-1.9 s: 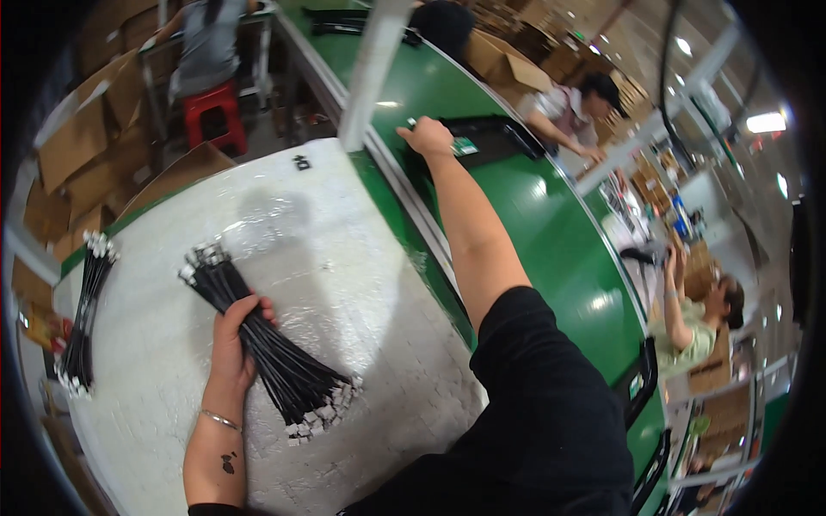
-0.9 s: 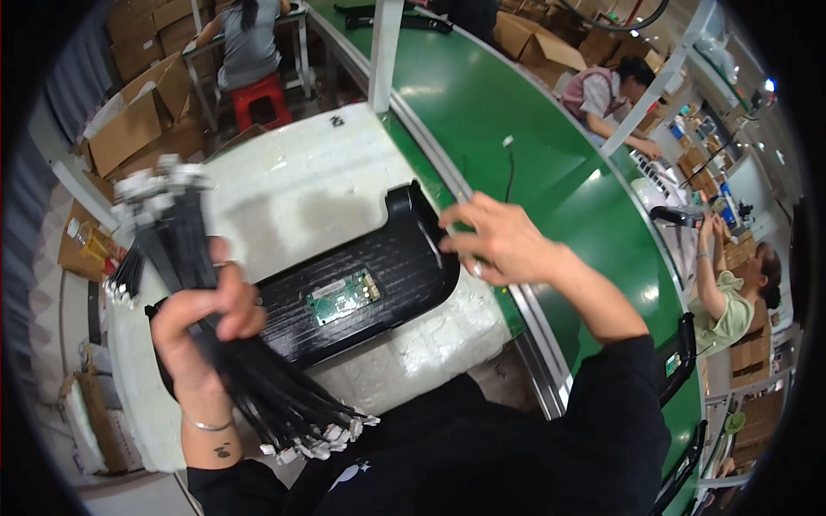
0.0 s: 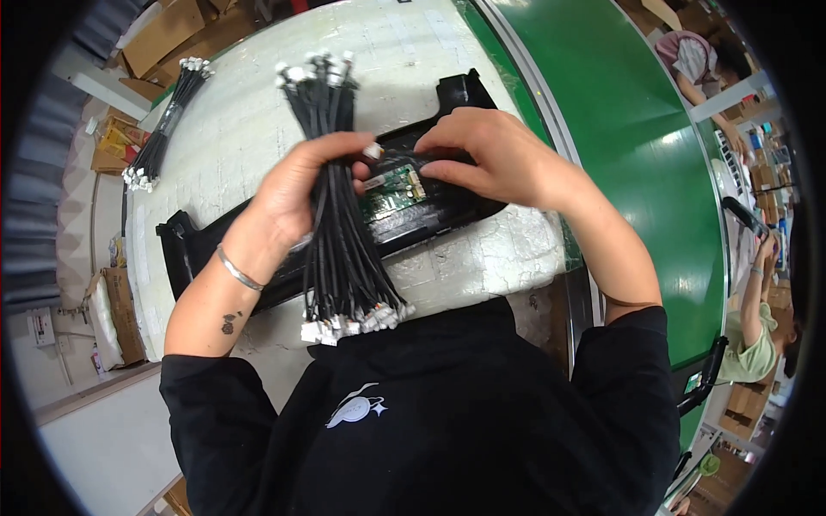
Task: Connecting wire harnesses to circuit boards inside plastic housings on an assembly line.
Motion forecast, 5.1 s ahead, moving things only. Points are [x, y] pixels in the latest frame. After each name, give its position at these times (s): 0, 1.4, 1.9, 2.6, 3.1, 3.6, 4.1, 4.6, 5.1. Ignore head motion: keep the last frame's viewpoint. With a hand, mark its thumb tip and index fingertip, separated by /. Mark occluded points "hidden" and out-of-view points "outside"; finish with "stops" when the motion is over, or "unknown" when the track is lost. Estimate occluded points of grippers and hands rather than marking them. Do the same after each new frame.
bundle of black wire harnesses: [336, 200] [302, 221] [302, 223] [270, 179] [275, 182] [279, 188] [280, 187] [229, 182] [227, 196]
black plastic housing with circuit board: [355, 209] [357, 211] [357, 211] [357, 211] [357, 211] [357, 211] [357, 211] [360, 229] [636, 96]
single black wire with white connectors: [452, 152] [505, 162] [506, 155] [505, 152] [502, 152] [504, 151] [492, 148] [535, 179] [712, 228]
left hand: [359, 133]/[363, 141] [317, 149]/[328, 157] [321, 153]/[333, 161] [299, 176]/[294, 132] [310, 175]/[307, 138] [312, 177]/[311, 136] [310, 176]/[312, 136] [258, 158]/[249, 121] [219, 116]/[238, 86]
right hand: [442, 163]/[437, 147] [469, 165]/[469, 162] [460, 181]/[456, 177] [453, 186]/[450, 179] [451, 186]/[450, 180] [460, 186]/[454, 181] [438, 190]/[437, 183] [423, 288]/[427, 258] [650, 164]/[667, 170]

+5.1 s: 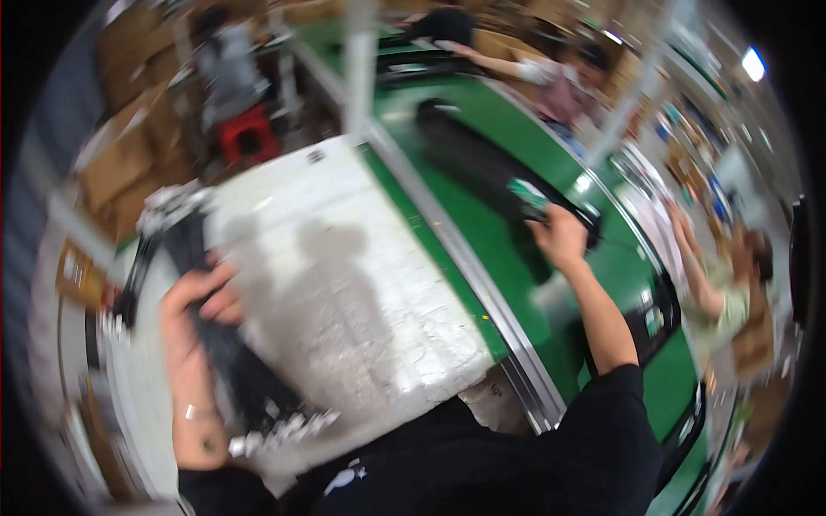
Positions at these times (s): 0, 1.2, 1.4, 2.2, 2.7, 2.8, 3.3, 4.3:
bundle of black wire harnesses: [217, 329] [287, 333] [259, 353] [252, 318] hidden hidden hidden [288, 300]
black plastic housing with circuit board: [506, 174] [557, 201] stops
single black wire with white connectors: [604, 243] [625, 263] stops
single black wire with white connectors: hidden [331, 224] [330, 248] [336, 252] [328, 245] [336, 249] [326, 241] [353, 251]
left hand: [206, 272]/[213, 249] [268, 291]/[278, 286] [241, 304]/[245, 298] [215, 293]/[224, 295] [219, 278]/[223, 274] [225, 271]/[229, 271] [223, 260]/[227, 262] [227, 254]/[238, 250]
right hand: [535, 223]/[552, 220] [345, 148]/[333, 150] [329, 156]/[322, 155] [270, 253]/[271, 246] [266, 249]/[269, 243] [266, 249]/[268, 244] [261, 245]/[265, 244] [296, 256]/[300, 252]

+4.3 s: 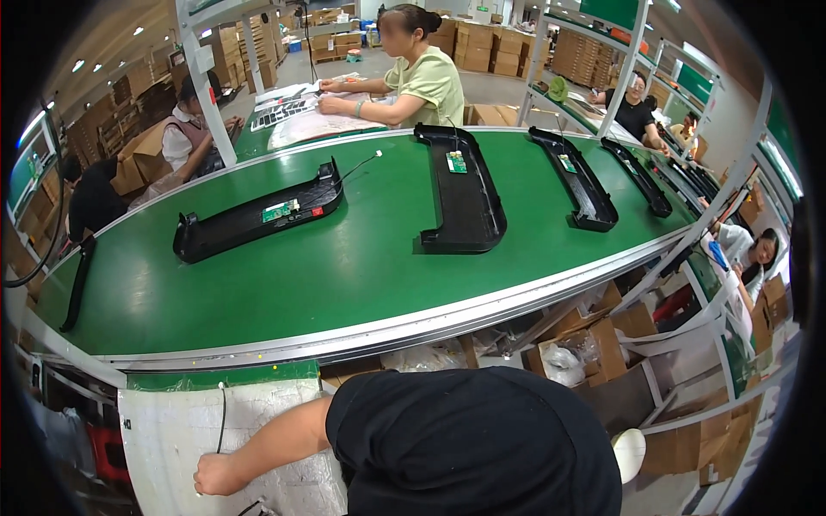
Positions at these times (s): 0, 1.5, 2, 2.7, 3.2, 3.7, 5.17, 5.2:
bundle of black wire harnesses: [254, 508] outside outside outside outside outside outside outside
black plastic housing with circuit board: hidden [109, 310] [121, 284] [132, 383] [248, 507] [262, 508] stops
single black wire with white connectors: [221, 439] [166, 392] [134, 301] [211, 338] [202, 399] [200, 464] [220, 426] [220, 426]
left hand: outside outside outside outside outside [219, 501]/[222, 499] outside outside
right hand: [215, 488]/[213, 483] [171, 419]/[171, 417] [122, 336]/[122, 319] [215, 396]/[211, 367] [204, 414]/[192, 421] [216, 470]/[201, 473] [254, 452]/[248, 449] [254, 452]/[248, 448]

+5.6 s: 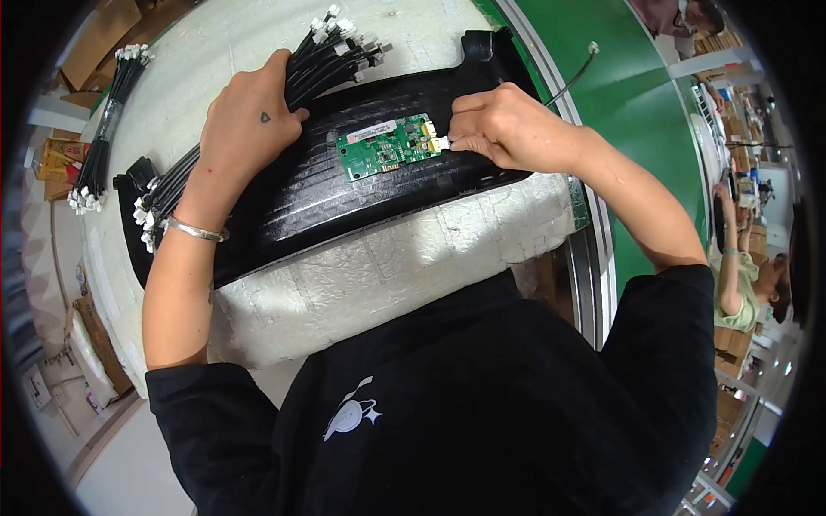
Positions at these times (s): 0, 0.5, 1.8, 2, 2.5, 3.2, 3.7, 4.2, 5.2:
bundle of black wire harnesses: [245, 125] [238, 109] [286, 103] [292, 101] [259, 93] [302, 82] [288, 68] [333, 46] [329, 65]
black plastic housing with circuit board: [355, 160] [351, 144] [670, 82] stops
single black wire with white connectors: [533, 114] [554, 93] [722, 173] [722, 173] [722, 173] [722, 173] [722, 173] [722, 173] hidden
single black wire with white connectors: hidden hidden [319, 106] [341, 102] outside outside outside outside [443, 18]
left hand: [297, 110]/[285, 58] [289, 105]/[277, 62] [272, 53]/[284, 44] [274, 45]/[295, 40] [236, 48]/[255, 41] [276, 35]/[292, 27] [275, 15]/[292, 0] [356, 5]/outside [328, 19]/[348, 8]
right hand: [460, 144]/[469, 134] [447, 140]/[453, 138] [288, 66]/[295, 79] [304, 58]/[306, 70] outside outside outside outside outside

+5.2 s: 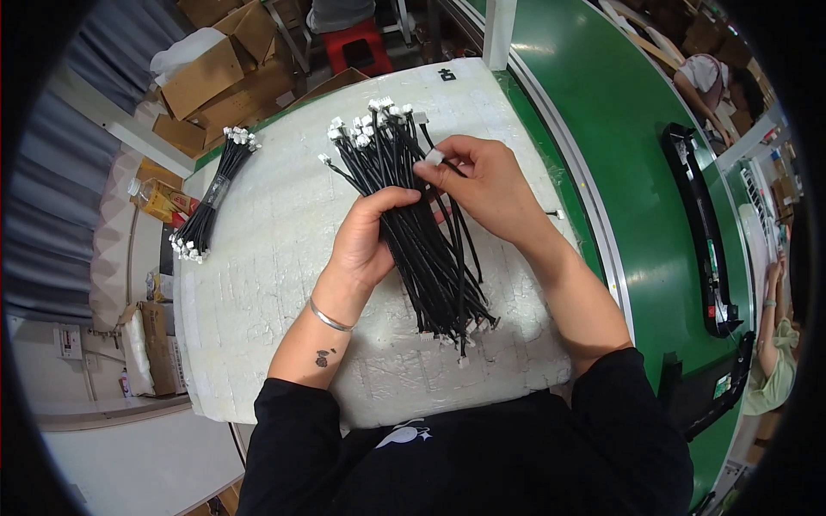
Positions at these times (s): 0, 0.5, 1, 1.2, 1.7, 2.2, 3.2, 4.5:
bundle of black wire harnesses: [410, 232] [413, 232] [428, 239] [395, 234] [377, 223] [389, 217] [380, 387] [270, 382]
black plastic housing with circuit board: hidden hidden hidden [631, 53] [608, 54] [607, 70] [397, 362] [397, 362]
single black wire with white connectors: [497, 196] [508, 198] [512, 195] [524, 186] [586, 76] [587, 92] [598, 232] [566, 310]
left hand: [411, 194]/[426, 178] [418, 187]/[428, 176] [436, 204]/[443, 196] [393, 180]/[397, 186] [363, 173]/[367, 182] [387, 174]/[391, 180] [401, 333]/[423, 307] [282, 384]/[289, 349]
right hand: [424, 163]/[431, 169] [425, 165]/[436, 170] [432, 167]/[448, 171] [449, 165]/[459, 158] [558, 56]/[560, 58] [557, 80]/[569, 81] [522, 291]/[524, 282] [481, 319]/[478, 316]

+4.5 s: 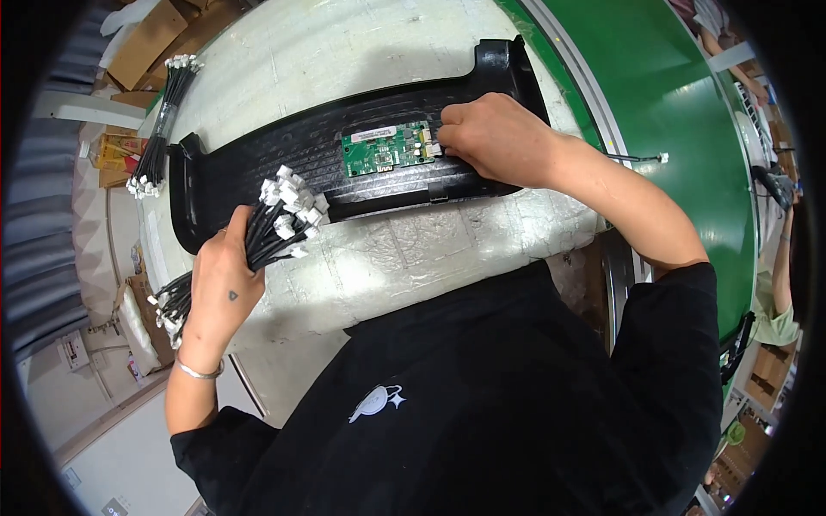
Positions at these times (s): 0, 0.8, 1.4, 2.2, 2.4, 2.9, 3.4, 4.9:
bundle of black wire harnesses: [235, 258] [155, 194] [331, 118] [363, 99] [358, 104] [355, 118] [340, 118] hidden
black plastic housing with circuit board: [359, 155] [375, 131] [651, 48] [676, 79] stops
single black wire with white connectors: [561, 152] [549, 126] [708, 157] [728, 199] stops
single black wire with white connectors: hidden hidden hidden [377, 65] [372, 15] [403, 19] [450, 82] [443, 86]
left hand: [250, 261]/[250, 211] [193, 198]/[165, 144] [319, 57]/[327, 59] [363, 56]/[367, 64] [352, 60]/[357, 66] [339, 65]/[345, 68] [325, 74]/[336, 67] [318, 67]/[335, 70]
right hand: [467, 145]/[462, 142] [448, 189]/[451, 166] [668, 83]/[681, 83] [343, 3]/[355, 11] outside [368, 7]/[369, 2] [379, 82]/[385, 81] [354, 67]/[364, 71]

